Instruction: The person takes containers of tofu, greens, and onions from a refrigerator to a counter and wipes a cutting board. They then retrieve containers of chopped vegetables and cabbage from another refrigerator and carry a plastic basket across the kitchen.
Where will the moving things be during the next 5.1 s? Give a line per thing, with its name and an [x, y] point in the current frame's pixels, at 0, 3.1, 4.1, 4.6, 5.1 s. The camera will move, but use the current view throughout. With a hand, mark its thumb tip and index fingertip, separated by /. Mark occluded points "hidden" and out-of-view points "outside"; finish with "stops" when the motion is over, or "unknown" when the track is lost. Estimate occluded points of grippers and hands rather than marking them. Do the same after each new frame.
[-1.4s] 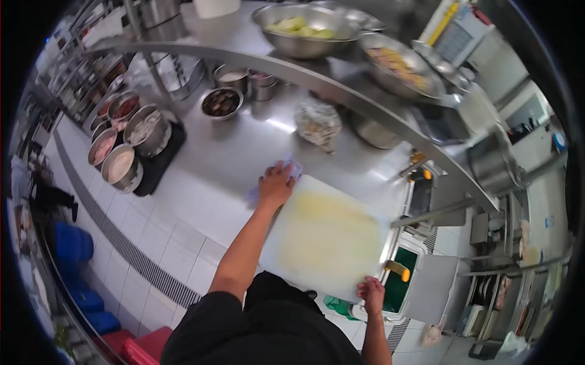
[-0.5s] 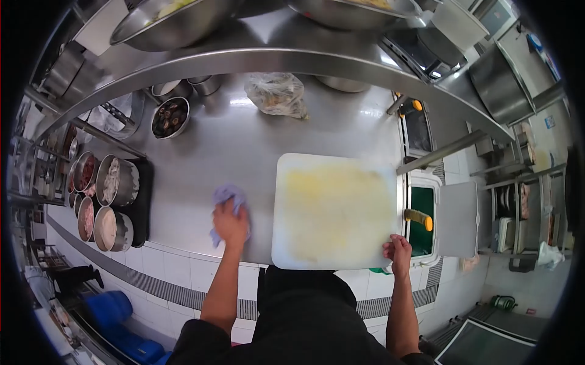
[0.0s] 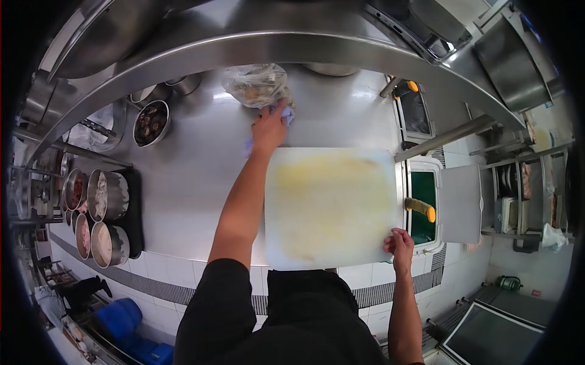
left hand: [283, 121]/[285, 103] [457, 351]/[455, 349] unknown

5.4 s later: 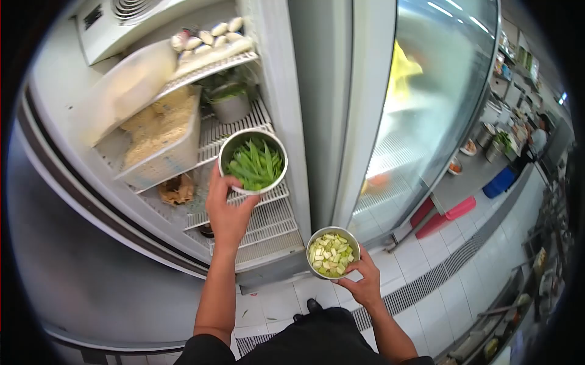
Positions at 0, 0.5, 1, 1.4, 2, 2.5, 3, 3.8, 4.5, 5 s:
small steel cup of diced pale green vegetables: [332, 254] [324, 254] [357, 275] [389, 271] [433, 245] [482, 364] hidden hidden hidden hidden
small steel cup of cut green leaves: [253, 162] [280, 217] [330, 215] [357, 180] [410, 178] stops
left hand: [251, 192]/[236, 186] [272, 234]/[264, 225] [320, 225]/[315, 218] [354, 189]/[349, 184] [416, 222]/[419, 221] [432, 266]/[432, 264] unknown
right hand: [334, 279]/[347, 270] [313, 272]/[325, 272] [340, 282]/[346, 284] [376, 273]/[382, 274] [421, 254]/[428, 256] [478, 360]/outside unknown

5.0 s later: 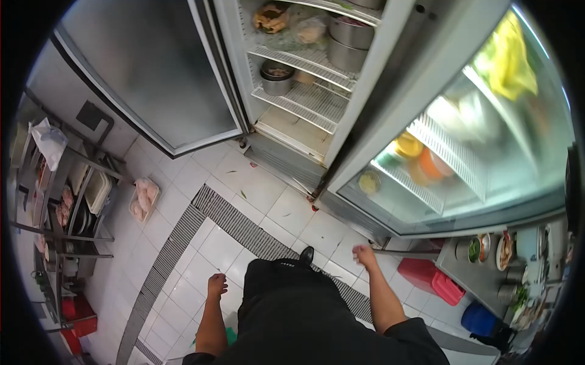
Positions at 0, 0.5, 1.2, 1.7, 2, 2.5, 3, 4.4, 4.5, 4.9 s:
steel pot of sliced green peppers: hidden hidden hidden [283, 113] [278, 115] [297, 137] [314, 134] stops
left hand: [225, 276]/[226, 276] [193, 232]/[195, 234] [234, 201]/[234, 201] [275, 121]/[277, 122] [265, 124]/[266, 123] [260, 121]/[260, 121] [270, 127]/[268, 118] [199, 176]/[199, 179] [197, 169]/[198, 172] [114, 137]/[119, 140]
right hand: [356, 250]/[353, 252] [312, 208]/[314, 208] [295, 111]/[298, 109] [278, 116]/[284, 116] [275, 119]/[282, 118] [292, 145]/[298, 144] [304, 140]/[309, 140] [277, 270]/[280, 274] [272, 267]/[276, 270] [281, 265]/[282, 266]

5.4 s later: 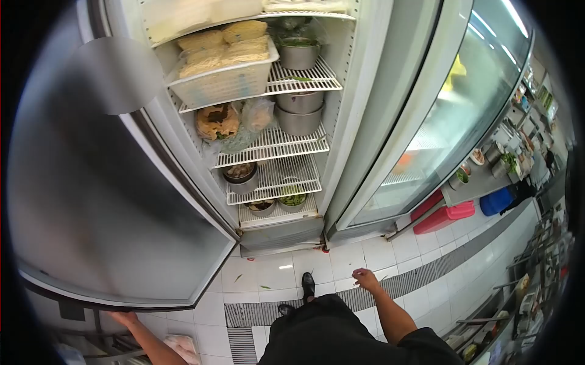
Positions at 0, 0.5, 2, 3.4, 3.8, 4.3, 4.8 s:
steel pot of sliced red onions: [300, 100] [300, 100] [295, 177] [328, 204] [325, 213] [327, 198] [335, 205]
grey refrigerator door: [101, 205] [96, 213] [155, 261] [116, 217] stops
left hand: [105, 305]/[104, 295] [119, 332]/[122, 322] [125, 329]/[125, 323] [285, 93]/[282, 88] [273, 88]/[272, 83] [263, 98]/[262, 95] [268, 91]/[266, 86]
right hand: [352, 274]/[353, 274] [309, 127]/[320, 108] [297, 197]/[304, 190] [338, 217]/[347, 208] [329, 223]/[338, 217] [341, 221]/[351, 213] [347, 221]/[357, 211]

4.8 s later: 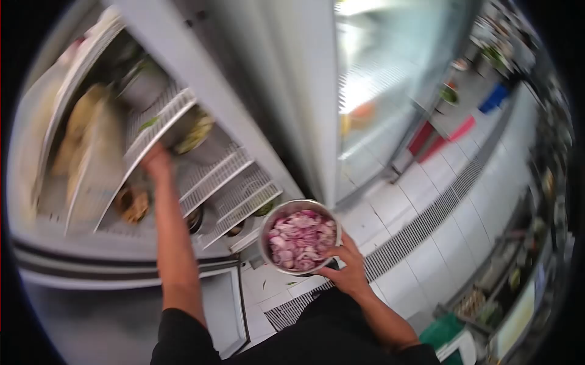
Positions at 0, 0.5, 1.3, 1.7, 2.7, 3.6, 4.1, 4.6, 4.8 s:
steel pot of sliced red onions: [301, 237] [295, 241] [256, 219] [255, 199] hidden hidden hidden hidden hidden
steel pot of thin-sliced green beans: [174, 146] [181, 155] [193, 277] [222, 236] hidden hidden hidden hidden hidden
steel pot of leek chunks: [198, 135] [198, 135] [198, 135] [198, 135] [193, 148] [168, 199] [163, 203] [150, 213] [149, 214]
left hand: [154, 139]/[150, 133] [160, 160]/[151, 161] [196, 306]/[183, 305] [228, 263]/[218, 262] [198, 168]/[180, 164] [188, 228]/[172, 228] [189, 227]/[173, 227] [189, 224]/[172, 227] [188, 223]/[172, 225]
right hand: [317, 270]/[326, 253] [317, 271]/[325, 258] [277, 239]/[281, 227] [267, 224]/[269, 214] [212, 159]/[215, 141] [184, 118]/[188, 102] [180, 120]/[184, 103] [169, 101]/[165, 91] [168, 109]/[164, 100]

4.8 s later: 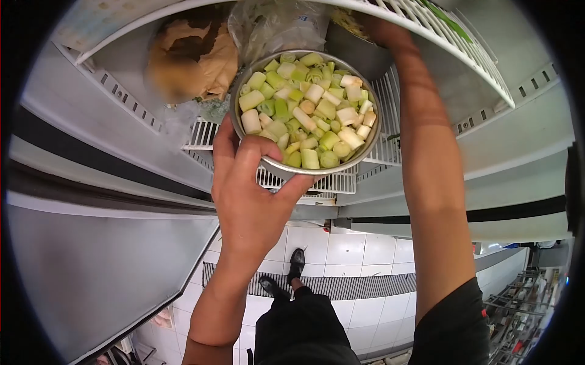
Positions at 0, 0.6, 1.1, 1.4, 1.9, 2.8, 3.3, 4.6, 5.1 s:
steel pot of leek chunks: [306, 111] [319, 127] [324, 157] [271, 201] [469, 271] hidden hidden hidden hidden
steel pot of shredded cabbage: [356, 38] [361, 34] [377, 51] [388, 93] [419, 245] outside outside stops
left hand: [305, 172]/[275, 155] [308, 174]/[277, 155] [279, 208]/[247, 197] [239, 250]/[206, 247] [267, 260]/[232, 253] [292, 268]/[291, 259] [349, 344]/[345, 335] outside outside
right hand: [360, 7]/outside [377, 30]/[393, 20] [373, 68]/[396, 72] [385, 140]/[406, 141] [413, 304]/[433, 298] outside outside outside outside

